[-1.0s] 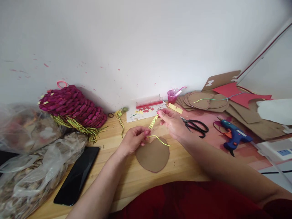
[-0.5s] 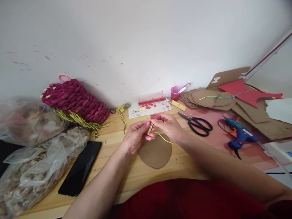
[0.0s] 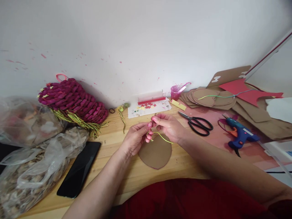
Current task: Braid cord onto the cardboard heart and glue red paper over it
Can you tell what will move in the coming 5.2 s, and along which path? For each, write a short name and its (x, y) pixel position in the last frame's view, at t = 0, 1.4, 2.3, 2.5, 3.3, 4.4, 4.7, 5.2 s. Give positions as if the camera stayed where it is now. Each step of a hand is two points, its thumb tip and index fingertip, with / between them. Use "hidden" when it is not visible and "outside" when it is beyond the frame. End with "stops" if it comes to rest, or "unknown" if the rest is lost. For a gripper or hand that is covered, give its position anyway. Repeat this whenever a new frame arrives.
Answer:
small bundle of yellow-green cord strands: (151, 128) (149, 125) (147, 129) (148, 129) (154, 122) (154, 126) (153, 128) (152, 128)
left hand: (153, 123)/(155, 126) (147, 122)/(147, 121) (149, 119)/(153, 128) (150, 121)/(153, 127) (155, 127)/(155, 133) (143, 117)/(146, 125) (145, 118)/(148, 120) (146, 120)/(149, 120)
right hand: (153, 118)/(154, 121) (155, 116)/(158, 117) (152, 123)/(154, 125) (152, 120)/(155, 122) (158, 111)/(161, 112) (154, 117)/(156, 118) (152, 120)/(154, 120) (151, 120)/(154, 121)

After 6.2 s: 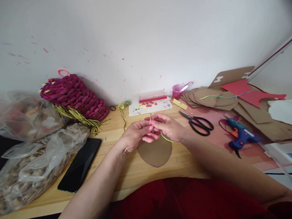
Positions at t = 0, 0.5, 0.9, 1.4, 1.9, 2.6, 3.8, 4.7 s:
small bundle of yellow-green cord strands: (151, 125) (152, 123) (153, 120) (152, 119) (153, 119) (150, 122) (151, 123) (151, 119)
left hand: (156, 127)/(157, 127) (157, 125)/(157, 128) (156, 122)/(154, 119) (154, 123)/(152, 118) (152, 121)/(151, 121) (149, 124)/(151, 127) (150, 123)/(151, 125) (150, 120)/(150, 125)
right hand: (151, 121)/(151, 123) (153, 119)/(154, 121) (156, 114)/(157, 116) (157, 113)/(158, 117) (156, 114)/(158, 117) (150, 122)/(148, 123) (154, 121)/(155, 125) (157, 113)/(158, 115)

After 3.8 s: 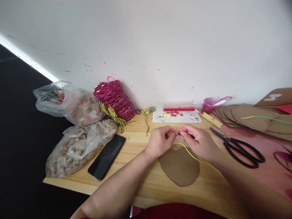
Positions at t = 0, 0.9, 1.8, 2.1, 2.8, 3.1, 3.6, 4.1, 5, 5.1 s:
left hand: (177, 134)/(177, 136) (178, 130)/(176, 136) (185, 138)/(183, 128) (178, 126)/(178, 133) (180, 129)/(179, 133) (179, 127)/(177, 136) (180, 127)/(178, 135) (179, 128)/(178, 135) (184, 135)/(182, 135) (184, 135)/(182, 136)
right hand: (181, 132)/(182, 137) (188, 125)/(189, 127) (182, 131)/(183, 133) (182, 129)/(181, 133) (183, 127)/(182, 131) stops

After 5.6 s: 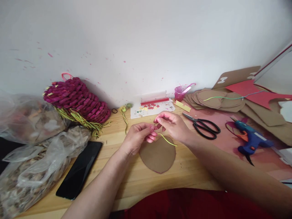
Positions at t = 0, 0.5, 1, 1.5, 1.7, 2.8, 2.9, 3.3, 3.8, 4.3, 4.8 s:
small bundle of yellow-green cord strands: (155, 127) (148, 127) (152, 132) (146, 125) (146, 125) (146, 125) (147, 126) (146, 124) (148, 124) (148, 126) (146, 125)
left hand: (157, 126)/(157, 129) (151, 121)/(151, 122) (152, 122)/(152, 123) (144, 119)/(144, 117) (142, 118)/(142, 117) (142, 117)/(144, 116) (141, 117)/(143, 116) (141, 117)/(142, 116) (147, 119)/(147, 118) stops
right hand: (156, 119)/(157, 122) (160, 110)/(162, 115) (149, 130)/(151, 135) (149, 132)/(150, 138) (149, 132)/(150, 138) (150, 132)/(152, 132) (151, 132)/(153, 132) (152, 132)/(153, 131) (152, 125)/(151, 123) (152, 131)/(152, 133) (154, 129)/(150, 124)

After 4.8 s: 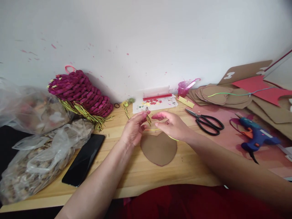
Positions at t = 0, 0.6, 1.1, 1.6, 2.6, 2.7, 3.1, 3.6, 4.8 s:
small bundle of yellow-green cord strands: (148, 119) (156, 125) (154, 120) (152, 119) (152, 118) (152, 118) (152, 119) (152, 119) (149, 119)
left hand: (148, 113)/(148, 112) (155, 117)/(155, 116) (150, 115)/(150, 114) (148, 115)/(149, 114) (148, 114)/(148, 114) (148, 114)/(148, 114) (147, 113)/(147, 113) (148, 112)/(147, 113) (145, 112)/(146, 110)
right hand: (156, 124)/(152, 119) (153, 123)/(152, 123) (155, 124)/(157, 124) (154, 124)/(157, 124) (154, 124)/(157, 123) (154, 124)/(157, 123) (154, 125)/(157, 124) (154, 127)/(156, 125) (154, 127)/(154, 126)

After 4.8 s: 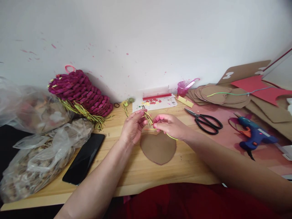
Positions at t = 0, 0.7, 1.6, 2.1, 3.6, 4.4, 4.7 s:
small bundle of yellow-green cord strands: (148, 118) (149, 120) (150, 121) (149, 120) (154, 118) (155, 118) (156, 118)
left hand: (144, 112)/(145, 110) (146, 113)/(147, 112) (146, 113)/(148, 112) (146, 113)/(148, 112) (158, 118)/(156, 119) stops
right hand: (153, 126)/(154, 125) (152, 126)/(152, 126) (152, 123)/(149, 126) (149, 124)/(152, 132) (157, 114)/(157, 117) (157, 115)/(160, 118) (158, 115)/(160, 117)

